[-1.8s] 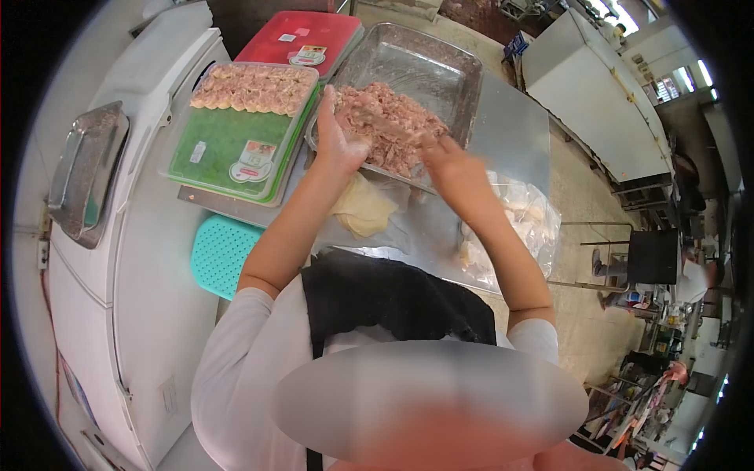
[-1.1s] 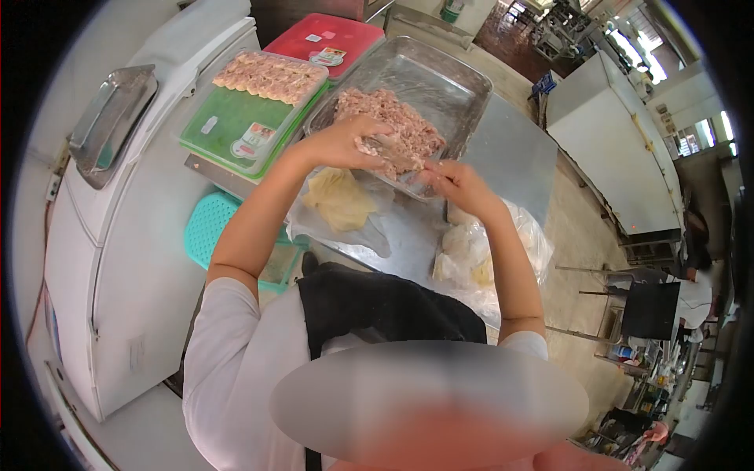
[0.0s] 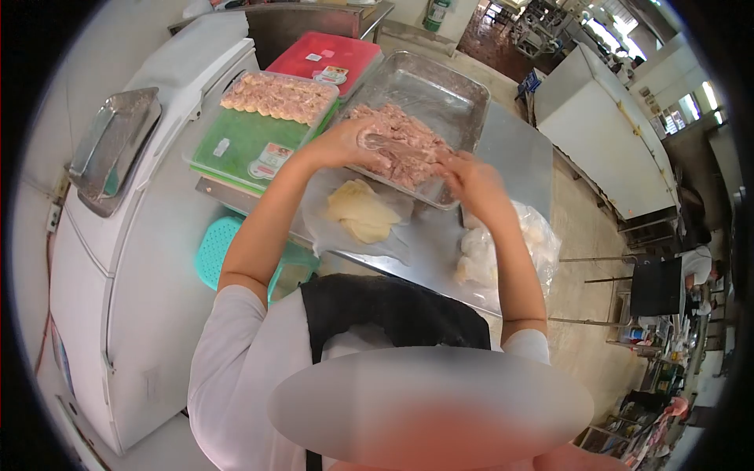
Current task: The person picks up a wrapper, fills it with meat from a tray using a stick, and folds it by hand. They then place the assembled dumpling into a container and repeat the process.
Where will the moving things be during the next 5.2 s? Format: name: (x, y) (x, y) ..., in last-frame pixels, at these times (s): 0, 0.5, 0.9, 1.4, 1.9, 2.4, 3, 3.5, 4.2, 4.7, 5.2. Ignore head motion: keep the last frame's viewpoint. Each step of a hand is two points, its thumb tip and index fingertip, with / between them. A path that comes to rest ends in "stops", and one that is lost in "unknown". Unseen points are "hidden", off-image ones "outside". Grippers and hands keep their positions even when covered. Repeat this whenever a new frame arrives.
wooden filling stick: (418, 157) (366, 163) (410, 191) (410, 191) (416, 189) (421, 185) (415, 186) (410, 178) (414, 190) (407, 182) (419, 151)
meat dumpling in wrapper: (372, 141) (268, 119) (289, 127) (302, 127) stops
round dumpling wrapper: hidden hidden hidden hidden hidden hidden hidden (364, 187) (357, 191) (374, 190) (392, 132)
left hand: (376, 159)/(383, 136) (271, 135)/(275, 112) (285, 137)/(290, 102) (295, 132)/(306, 100) (312, 134)/(319, 115) (360, 203)/(359, 197) (353, 201)/(351, 198) (358, 197)/(360, 192) (346, 171)/(356, 167) (360, 176)/(370, 173) (362, 115)/(393, 113)
right hand: (441, 170)/(440, 155) (376, 174)/(381, 165) (410, 218)/(410, 211) (418, 214)/(412, 217) (428, 201)/(432, 199) (443, 193)/(445, 196) (431, 192)/(433, 194) (429, 183)/(431, 185) (432, 197)/(438, 201) (422, 188)/(427, 196) (432, 176)/(430, 175)

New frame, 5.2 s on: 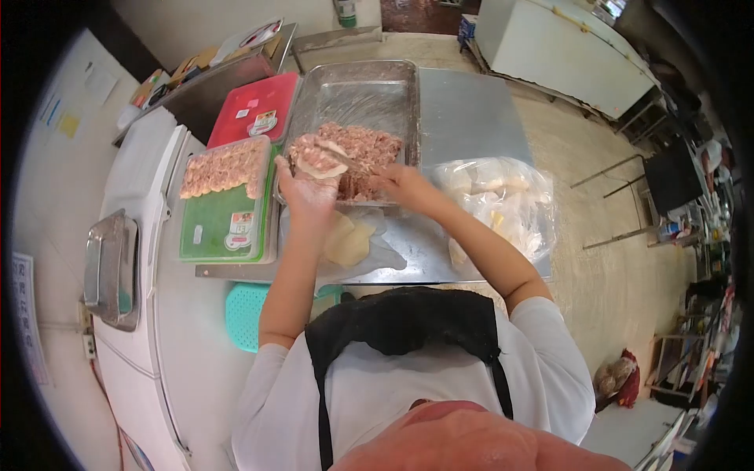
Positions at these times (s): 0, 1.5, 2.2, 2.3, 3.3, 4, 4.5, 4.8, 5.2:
wooden filling stick: (353, 162) (350, 166) (341, 171) (359, 170) (322, 187) (318, 183) (341, 189) (340, 190) (371, 204)
round dumpling wrapper: (318, 160) (292, 158) (279, 168) (277, 167) (256, 183) (210, 183) (171, 211) (224, 198) (245, 187)
left hand: (282, 160)/(311, 141) (297, 171)/(303, 155) (284, 184)/(291, 165) (283, 184)/(287, 160) (260, 199)/(264, 175) (219, 199)/(223, 176) (177, 219)/(169, 204) (224, 207)/(218, 180) (248, 195)/(241, 172)
right hand: (375, 181)/(377, 179) (343, 187)/(336, 175) (315, 199)/(320, 185) (340, 198)/(346, 187) (279, 221)/(286, 206) (273, 228)/(283, 213) (297, 231)/(298, 225) (291, 230)/(297, 221) (325, 240)/(328, 232)

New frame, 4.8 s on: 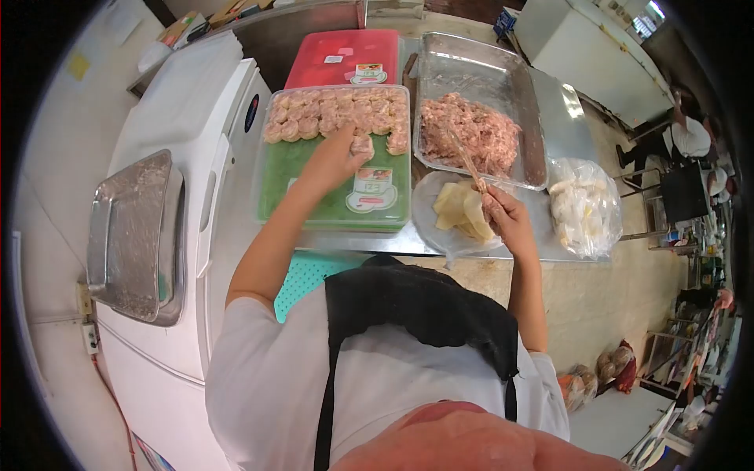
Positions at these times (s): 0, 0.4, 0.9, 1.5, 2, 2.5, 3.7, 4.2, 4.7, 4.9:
wooden filling stick: (467, 162) (496, 181) (490, 182) (498, 168) (502, 168) (525, 175) stops
round dumpling wrapper: (362, 146) (383, 138) (367, 136) hidden hidden hidden hidden hidden hidden hidden
stack of round yellow wrappers: (463, 211) (463, 211) (463, 211) (463, 211) (463, 211) (463, 211) (462, 207) (416, 181) (420, 173) (428, 169)
bunch of loose yellow wrappers: hidden hidden hidden hidden hidden hidden (518, 190) (444, 218) (450, 215) (467, 219)
left hand: (362, 157)/(353, 123) (387, 148)/(379, 120) (368, 141)/(367, 121) (505, 220)/(508, 206) (476, 204)/(470, 191) (499, 182)/(496, 169) (495, 229)/(502, 211) (434, 177)/(440, 165) (428, 169)/(442, 156) (432, 163)/(449, 153)
right hand: (485, 199)/(477, 190) (510, 214)/(502, 205) (519, 200)/(513, 202) (529, 178)/(527, 182) (536, 181)/(533, 182) (538, 182)/(535, 154) (544, 186)/(543, 173) (479, 208)/(474, 195) (488, 204)/(485, 198) (500, 179)/(495, 173)

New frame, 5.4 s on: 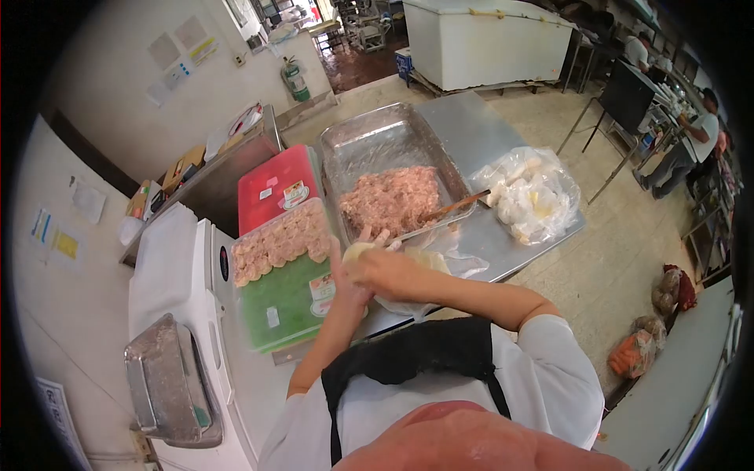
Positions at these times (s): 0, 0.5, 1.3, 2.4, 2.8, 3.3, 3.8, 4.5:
wooden filling stick: (455, 206) (455, 206) (455, 206) (455, 206) (455, 206) (455, 206) (443, 210) (442, 215)
stack of round yellow wrappers: (359, 254) (372, 256) (406, 274) stops
round dumpling wrapper: hidden hidden hidden hidden hidden (376, 273) (382, 251) (381, 259)
left hand: (333, 239)/(376, 227) (318, 248)/(371, 231) (377, 272)/(380, 259) (412, 274)/(401, 269) (403, 287)/(396, 288) (383, 274)/(385, 272) (376, 251)/(380, 247) (376, 259)/(378, 253)
right hand: (368, 285)/(358, 272) (373, 251)/(361, 242) (409, 266)/(411, 257) (458, 224)/(445, 222) (442, 263)/(434, 256) (428, 260)/(426, 257) (451, 202)/(453, 195) (461, 210)/(465, 208)

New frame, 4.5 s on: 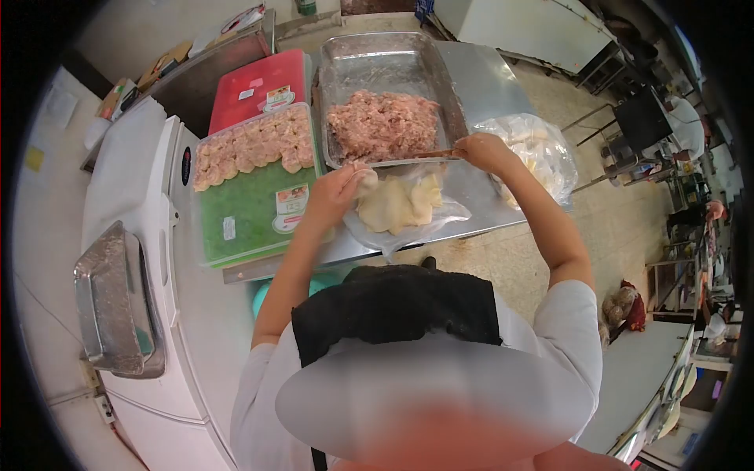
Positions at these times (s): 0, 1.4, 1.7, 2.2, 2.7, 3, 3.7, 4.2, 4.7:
wooden filling stick: (434, 153) (437, 145) (422, 154) (416, 135) (407, 140) (409, 128) (413, 132) (420, 124) (427, 128)
round dumpling wrapper: (366, 180) (342, 165) (336, 164) (341, 143) (361, 135) (374, 119) (388, 134) (384, 126) (392, 129)
left hand: (361, 178)/(363, 173) (336, 154)/(338, 148) (329, 152)/(333, 147) (325, 135)/(332, 125) (324, 123)/(353, 113) (343, 97)/(370, 95) (411, 140)/(399, 116) (402, 133)/(385, 114) (415, 138)/(403, 125)
right hand: (460, 152)/(464, 152) (454, 126)/(455, 127) (442, 142)/(448, 147) (428, 134)/(435, 144) (444, 142)/(439, 136) (461, 132)/(452, 122) (476, 125)/(468, 129) (452, 120)/(446, 119) (479, 126)/(468, 112)

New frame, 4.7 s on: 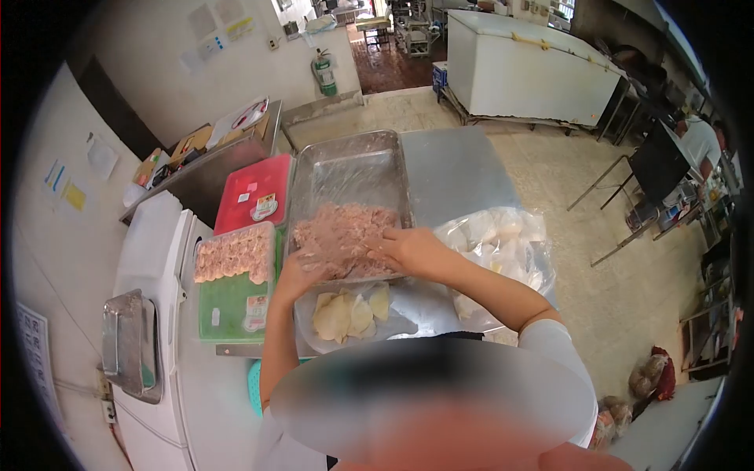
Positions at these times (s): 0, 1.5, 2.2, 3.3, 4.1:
wooden filling stick: (351, 254) (344, 278) (384, 267) (382, 259) (360, 253)
round dumpling wrapper: (311, 261) (245, 278) stops
round dumpling wrapper: hidden hidden hidden (380, 296) (304, 283)
left hand: (330, 269)/(323, 256) (251, 286)/(238, 263) (340, 306)/(340, 292) (383, 311)/(383, 305) (308, 288)/(308, 288)
right hand: (376, 259)/(369, 244) (352, 295)/(355, 290) (403, 265)/(404, 265) (400, 254)/(408, 253) (361, 254)/(371, 260)

